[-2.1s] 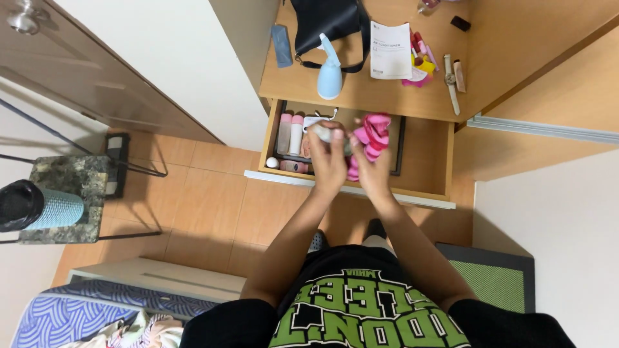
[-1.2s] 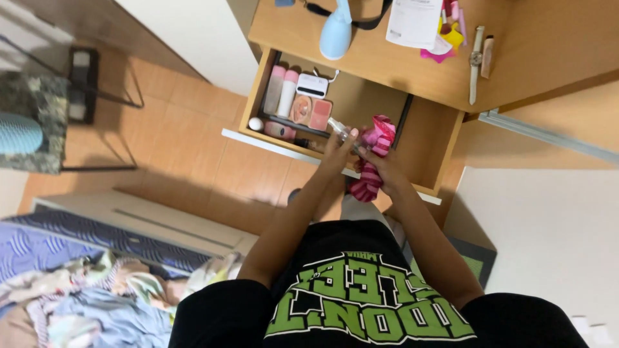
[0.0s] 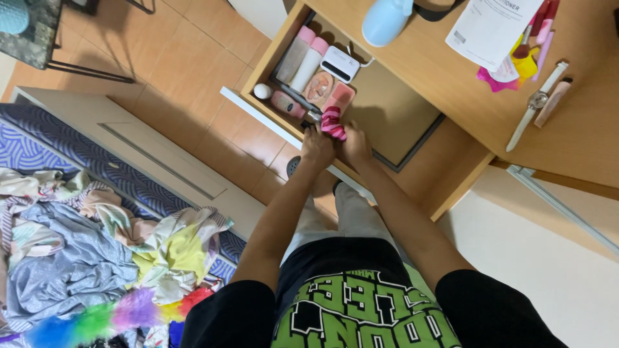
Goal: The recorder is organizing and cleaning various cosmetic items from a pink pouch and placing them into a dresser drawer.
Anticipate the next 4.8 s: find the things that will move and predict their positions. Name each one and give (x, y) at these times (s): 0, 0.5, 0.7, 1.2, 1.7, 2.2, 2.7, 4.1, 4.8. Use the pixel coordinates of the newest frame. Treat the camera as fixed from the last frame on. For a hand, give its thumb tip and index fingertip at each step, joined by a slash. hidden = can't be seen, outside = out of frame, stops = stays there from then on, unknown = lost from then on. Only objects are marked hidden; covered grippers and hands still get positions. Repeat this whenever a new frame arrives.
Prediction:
pink striped cloth: (332, 123) (325, 118) (327, 121) (344, 125) (422, 162) (526, 158) (504, 150) (519, 122) (534, 105)
square pink perfume bottle: outside outside outside outside outside outside outside outside (503, 121)
white air conditioner manual: (491, 29) (491, 29) (491, 29) (491, 29) (491, 29) (491, 29) (518, 6) outside outside
left hand: (334, 146)/(325, 136) (335, 142)/(317, 123) (334, 144)/(313, 117) (331, 142)/(318, 111) (406, 167)/(405, 159) (512, 138)/(508, 130) (485, 33)/(478, 19) (606, 3)/outside (500, 147)/(578, 78)
right hand: (345, 132)/(341, 127) (331, 136)/(332, 126) (331, 144)/(336, 135) (348, 143)/(352, 137) (446, 170)/(430, 150) (550, 157)/(524, 129) (537, 151)/(513, 133) (559, 132)/(523, 111) (535, 109)/(520, 98)

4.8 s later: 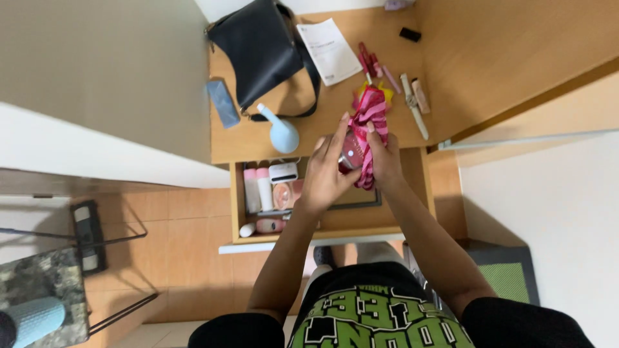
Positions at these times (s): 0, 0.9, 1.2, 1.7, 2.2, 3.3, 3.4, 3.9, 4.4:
pink striped cloth: (370, 126) (399, 226) (418, 243) (473, 269) (418, 260) (359, 253) (369, 237) (418, 249) (398, 240)
square pink perfume bottle: (351, 153) (368, 240) (399, 247) (401, 269) (404, 289) (326, 283) (343, 272) (378, 240) (366, 241)
left hand: (358, 172)/(343, 114) (385, 267)/(369, 214) (428, 264)/(394, 224) (446, 269)/(438, 225) (390, 277)/(403, 252) (330, 277)/(332, 253) (348, 276)/(343, 252) (370, 246)/(379, 236) (370, 252)/(367, 221)
right hand: (370, 129)/(361, 127) (407, 209)/(389, 201) (428, 239)/(412, 238) (490, 301)/(475, 231) (421, 266)/(397, 249) (349, 275)/(339, 255) (364, 252)/(355, 241) (405, 264)/(403, 241) (388, 266)/(382, 255)

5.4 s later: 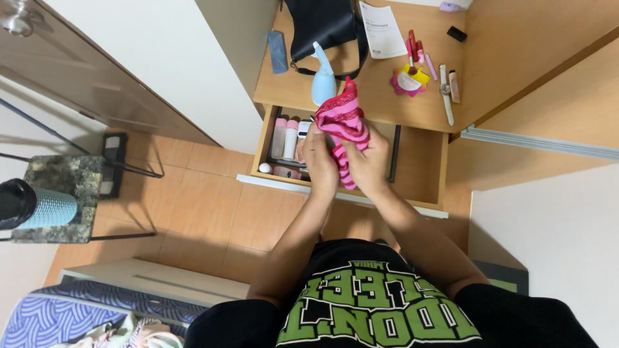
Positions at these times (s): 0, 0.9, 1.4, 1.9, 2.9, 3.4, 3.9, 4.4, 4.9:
pink striped cloth: (342, 124) (373, 98) (388, 104) (399, 96) (358, 112) (354, 135) (368, 141) (380, 147) (423, 116)
square pink perfume bottle: hidden (342, 120) (353, 114) (373, 124) (333, 119) (341, 141) (330, 142) (333, 142) (334, 136)
left hand: (320, 130)/(335, 123) (357, 136)/(350, 118) (374, 127)/(364, 108) (391, 128)/(382, 118) (339, 120)/(328, 109) (351, 139)/(337, 126) (336, 143)/(322, 129) (343, 144)/(324, 131) (400, 118)/(396, 117)
right hand: (343, 132)/(344, 120) (360, 118)/(358, 111) (378, 127)/(372, 117) (395, 109)/(390, 106) (348, 115)/(345, 120) (345, 133)/(344, 133) (363, 138)/(366, 143) (377, 138)/(375, 147) (462, 98)/(429, 85)

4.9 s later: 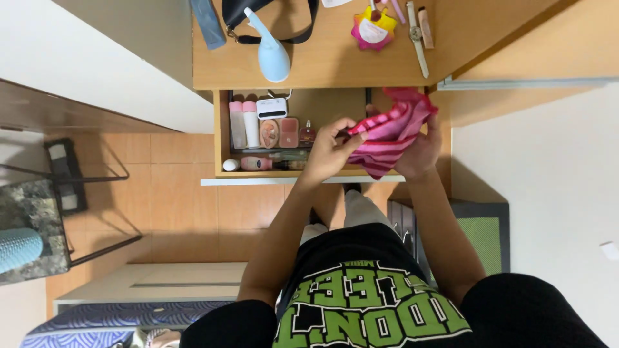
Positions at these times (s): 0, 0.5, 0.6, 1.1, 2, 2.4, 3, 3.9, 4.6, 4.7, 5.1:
pink striped cloth: (391, 133) (362, 135) (355, 134) (336, 68) (389, 47) (367, 38) (313, 85) (319, 141) (363, 143) (365, 143) (415, 155)
left hand: (365, 137)/(361, 135) (340, 143)/(335, 140) (332, 134)/(327, 134) (353, 93)/(351, 76) (367, 24)/(367, 22) (354, 4)/(354, 9) (271, 9)/(267, 12) (256, 136)/(279, 128) (303, 128)/(307, 129) (299, 125)/(305, 126) (336, 139)/(334, 136)
right hand: (432, 111)/(392, 96) (398, 122)/(348, 108) (395, 117)/(343, 106) (371, 90)/(370, 79) (403, 38)/(394, 45) (379, 46)/(386, 48) (365, 107)/(363, 98) (362, 117)/(350, 110) (412, 124)/(404, 114) (425, 123)/(418, 118) (498, 123)/(514, 116)

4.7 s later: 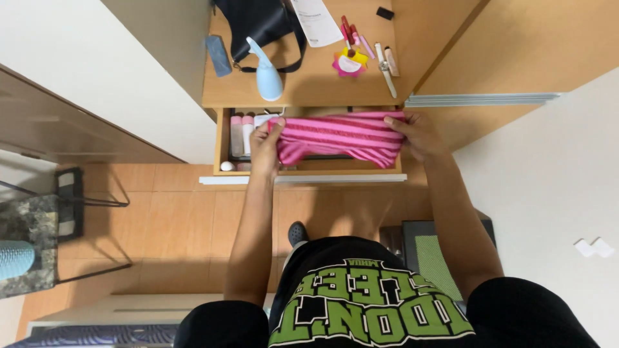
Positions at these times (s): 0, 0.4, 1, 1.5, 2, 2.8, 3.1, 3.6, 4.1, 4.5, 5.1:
pink striped cloth: (339, 138) (375, 138) (370, 132) (329, 133) (318, 120) (379, 90) (381, 90) (382, 93) (372, 77) (334, 103) (325, 139)
red and pink lip tint tube: (355, 34) (355, 34) (355, 34) (355, 34) (355, 34) (355, 34) (355, 34) (357, 42) (348, 61) (338, 85) (310, 148)
left hand: (282, 121)/(287, 123) (307, 121)/(306, 120) (311, 128)/(310, 123) (335, 130)/(317, 108) (330, 133)/(325, 114) (387, 74)/(388, 65) (351, 34)/(345, 36) (360, 47)/(354, 49) (368, 78)/(365, 70) (319, 91)/(313, 70) (318, 148)/(308, 143)
right hand: (388, 120)/(382, 118) (441, 112)/(452, 104) (441, 98)/(446, 111) (338, 111)/(344, 116) (345, 114)/(323, 111) (398, 84)/(377, 82) (399, 71)/(375, 72) (398, 76)/(376, 77) (376, 65)/(373, 59) (342, 76)/(327, 86) (316, 120)/(313, 131)

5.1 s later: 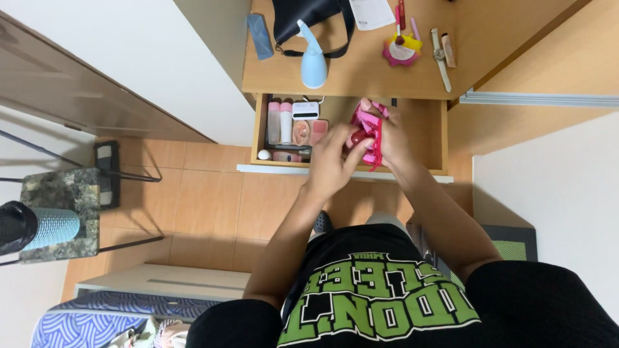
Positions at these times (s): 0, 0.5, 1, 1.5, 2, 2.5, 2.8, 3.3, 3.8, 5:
pink striped cloth: (370, 129) (461, 139) (493, 152) (441, 133) (399, 76) (385, 71) (440, 67) (471, 102) (427, 126) (363, 111)
red and pink lip tint tube: (357, 137) (449, 165) hidden hidden hidden hidden (421, 110) hidden hidden (355, 121)
left hand: (367, 138)/(356, 132) (458, 166)/(440, 162) (482, 177)/(481, 153) (454, 133)/(435, 128) (372, 100)/(378, 101) (381, 101)/(371, 83) (422, 114)/(420, 114) (454, 131)/(447, 143) (444, 149)/(439, 103) (361, 118)/(355, 119)
right hand: (364, 107)/(358, 119) (479, 108)/(460, 127) (496, 143)/(477, 140) (447, 104)/(430, 122) (386, 69)/(383, 66) (378, 68)/(372, 61) (436, 47)/(427, 61) (480, 91)/(458, 99) (451, 80)/(414, 109) (377, 86)/(366, 104)

